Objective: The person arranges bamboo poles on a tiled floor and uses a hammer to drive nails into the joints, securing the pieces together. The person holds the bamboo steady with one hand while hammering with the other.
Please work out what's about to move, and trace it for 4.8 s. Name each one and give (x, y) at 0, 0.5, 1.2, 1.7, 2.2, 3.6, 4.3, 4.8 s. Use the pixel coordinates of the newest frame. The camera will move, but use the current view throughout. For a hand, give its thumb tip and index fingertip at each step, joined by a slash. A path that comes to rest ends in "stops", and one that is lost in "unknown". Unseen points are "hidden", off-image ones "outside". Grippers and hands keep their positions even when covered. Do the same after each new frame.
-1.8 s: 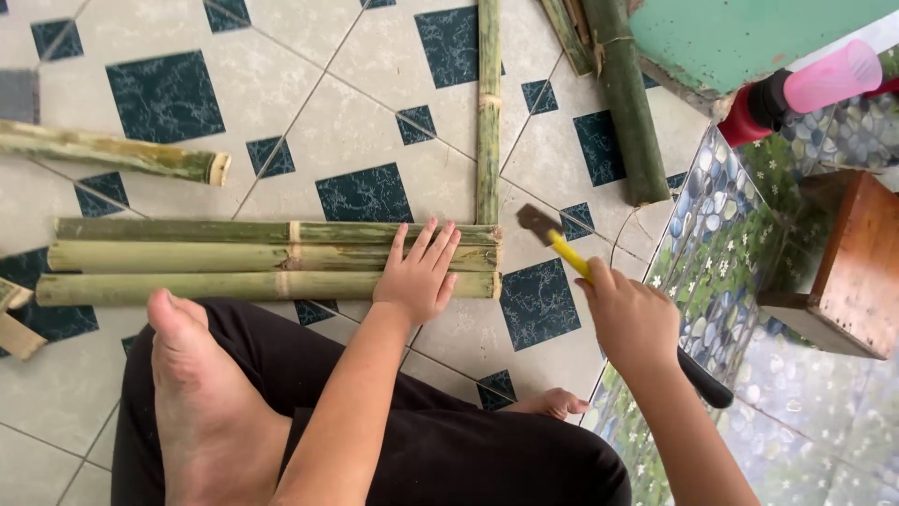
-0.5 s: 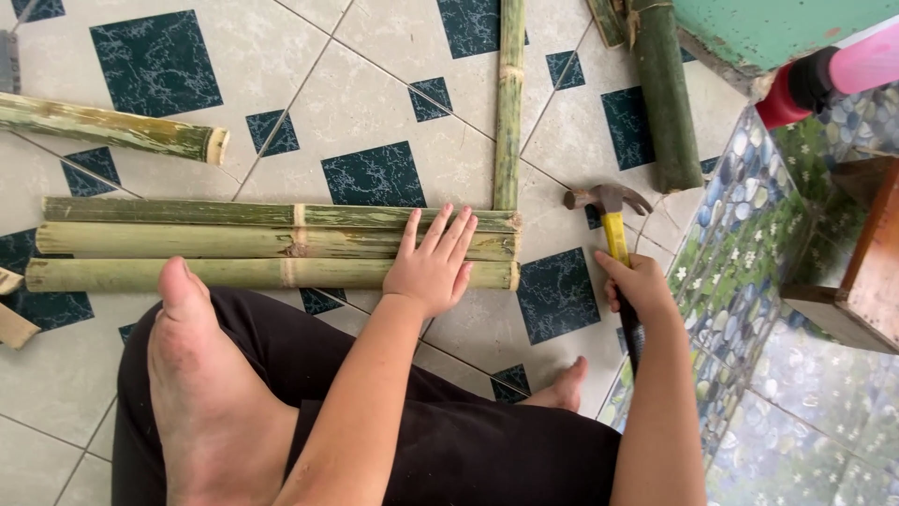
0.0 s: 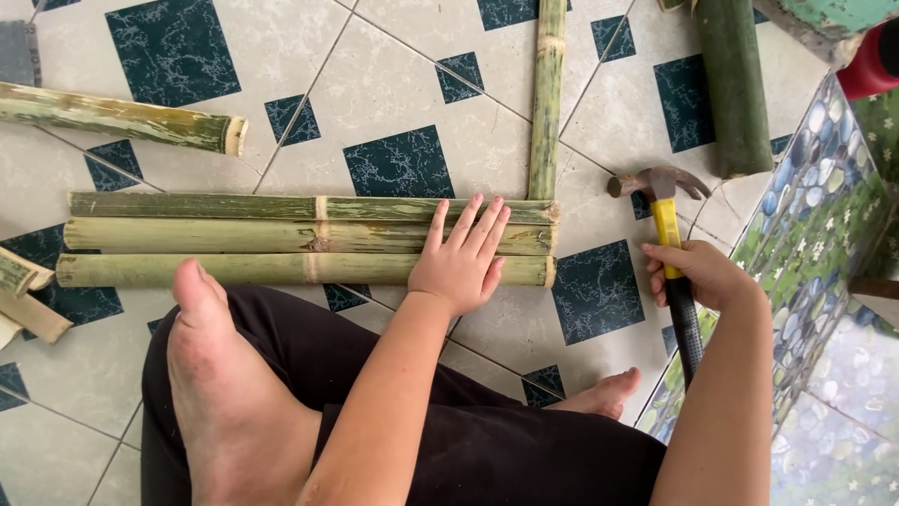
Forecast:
claw hammer with yellow and black handle: (671, 250) (670, 249) (670, 249) (670, 249) (671, 250) (619, 272) (661, 266) (619, 253)
right hand: (644, 249)/(655, 266) (645, 248)/(655, 265) (644, 248)/(656, 264) (645, 249)/(656, 265) (646, 249)/(656, 265) (601, 276)/(625, 285) (637, 271)/(645, 292) (615, 270)/(631, 292)

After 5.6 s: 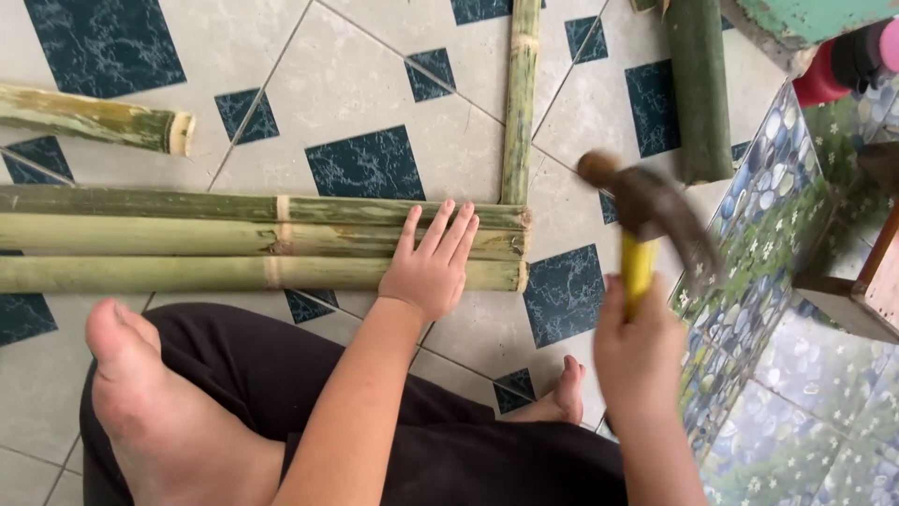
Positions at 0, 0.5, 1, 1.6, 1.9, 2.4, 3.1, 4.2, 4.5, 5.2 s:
claw hammer with yellow and black handle: (636, 281) (640, 265) (589, 255) (580, 255) (572, 252) (665, 247) (566, 255) (628, 253) (596, 252) (574, 240)
right hand: (604, 283)/(615, 304) (621, 273)/(622, 297) (596, 262)/(595, 294) (589, 261)/(599, 290) (574, 262)/(587, 286) (625, 252)/(622, 267) (568, 270)/(581, 281) (595, 268)/(595, 282) (576, 269)/(586, 298) (567, 257)/(577, 288)

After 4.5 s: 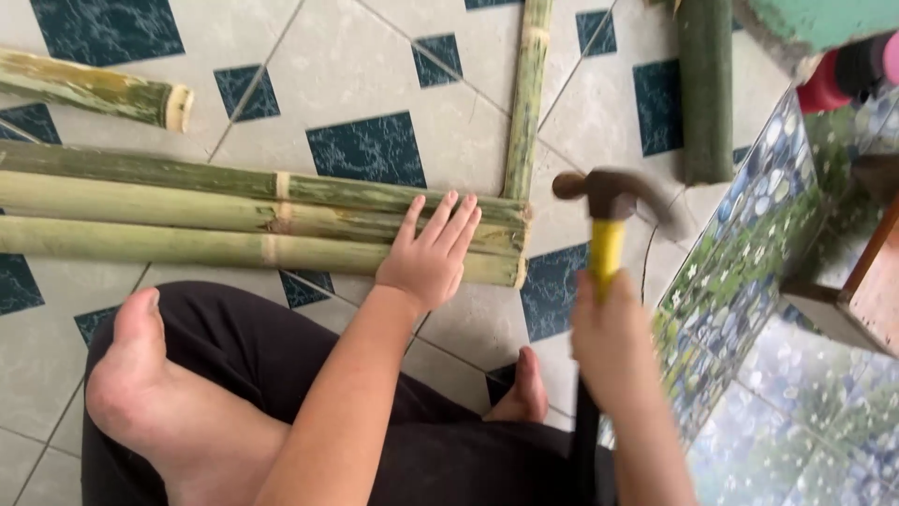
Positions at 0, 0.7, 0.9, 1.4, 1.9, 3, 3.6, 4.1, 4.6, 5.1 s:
claw hammer with yellow and black handle: (604, 267) (584, 253) (621, 275) (626, 264) (591, 255) outside (578, 279) (598, 282) (612, 294) (601, 291)
right hand: (583, 283)/(591, 312) (576, 271)/(582, 302) (601, 270)/(601, 295) (597, 270)/(596, 303) (566, 271)/(572, 305) outside/(677, 485) (570, 290)/(573, 290) (589, 296)/(590, 312) (595, 305)/(597, 323) (584, 297)/(593, 315)

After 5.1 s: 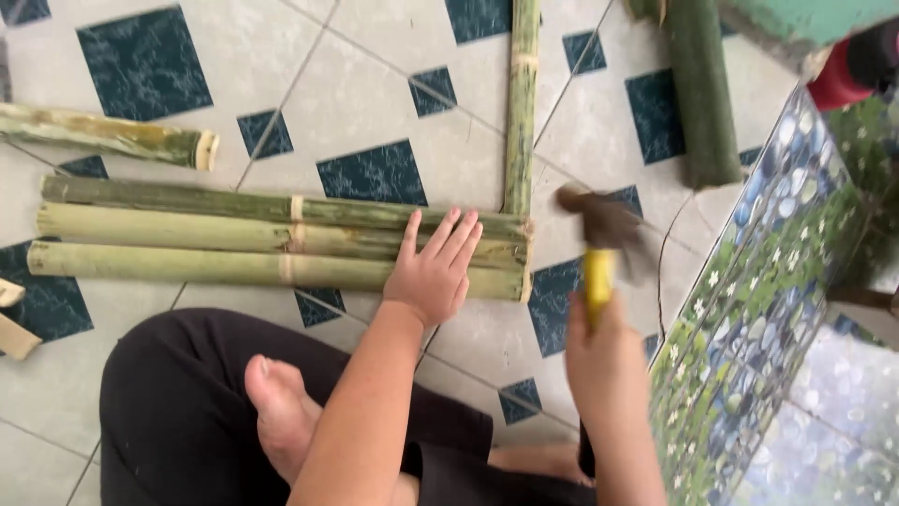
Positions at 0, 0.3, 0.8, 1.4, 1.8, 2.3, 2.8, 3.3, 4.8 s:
claw hammer with yellow and black handle: (598, 295) (612, 290) (630, 299) (626, 297) (603, 288) (612, 292) (559, 276) (613, 289) (584, 290)
right hand: (581, 302)/(593, 320) (586, 300)/(596, 314) (594, 318)/(603, 328) (592, 313)/(603, 329) (575, 302)/(589, 310) (580, 316)/(597, 326) (552, 303)/(565, 312) (574, 315)/(581, 326) (555, 311)/(568, 327)

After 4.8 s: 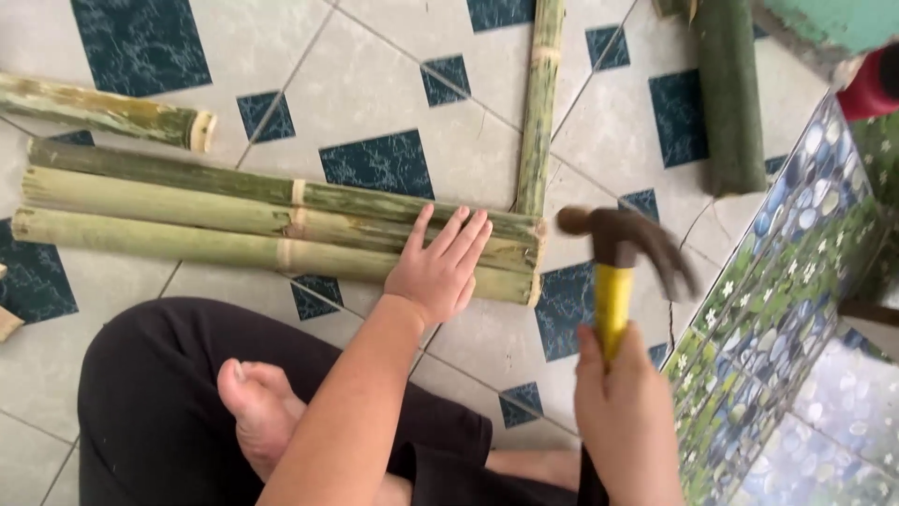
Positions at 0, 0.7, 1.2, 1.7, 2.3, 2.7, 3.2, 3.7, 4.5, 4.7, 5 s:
claw hammer with yellow and black handle: (611, 318) (612, 310) (591, 307) (642, 301) (629, 311) (628, 320) (628, 320) (628, 320) (618, 310) (608, 307) (634, 320)
bamboo slat panel with crosspiece: (282, 225) (282, 225) (282, 225) (282, 225) (276, 273) (267, 271) (256, 267) (257, 264) (274, 244) stops
left hand: (473, 273)/(489, 223) (475, 271)/(490, 222) (474, 273)/(490, 224) (500, 288)/(492, 226) (523, 233)/(490, 268) (522, 241)/(492, 263) (514, 248)/(489, 263) (514, 246)/(488, 264) (506, 225)/(500, 204) (489, 234)/(480, 190) (486, 234)/(475, 188)
right hand: (579, 338)/(592, 355) (581, 329)/(593, 341) (569, 326)/(580, 349) (629, 315)/(650, 309) (628, 317)/(633, 316) (553, 290)/(518, 297) (538, 288)/(514, 287) (534, 287)/(511, 291) (597, 329)/(633, 319) (601, 321)/(621, 316) (622, 325)/(615, 335)

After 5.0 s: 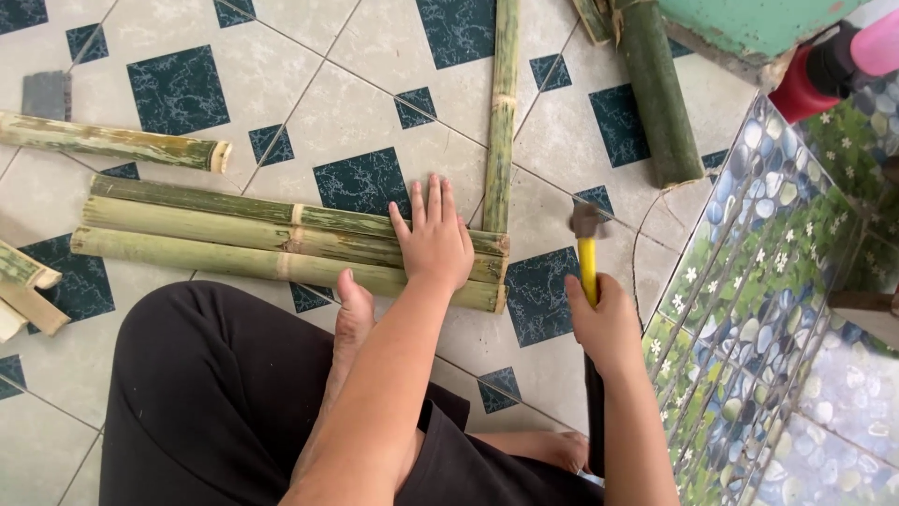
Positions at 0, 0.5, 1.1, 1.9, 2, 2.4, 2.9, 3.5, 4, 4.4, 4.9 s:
claw hammer with yellow and black handle: (589, 277) (528, 324) (530, 302) (528, 318) (529, 294) (517, 313) (527, 299) (528, 292) (536, 285) (564, 279) (538, 270)
right hand: (576, 280)/(577, 294) (517, 332)/(543, 326) (521, 312)/(541, 313) (525, 322)/(544, 320) (519, 306)/(545, 316) (517, 319)/(537, 317) (524, 311)/(541, 311) (525, 302)/(542, 305) (530, 295)/(544, 300) (547, 279)/(559, 304) (534, 279)/(546, 294)

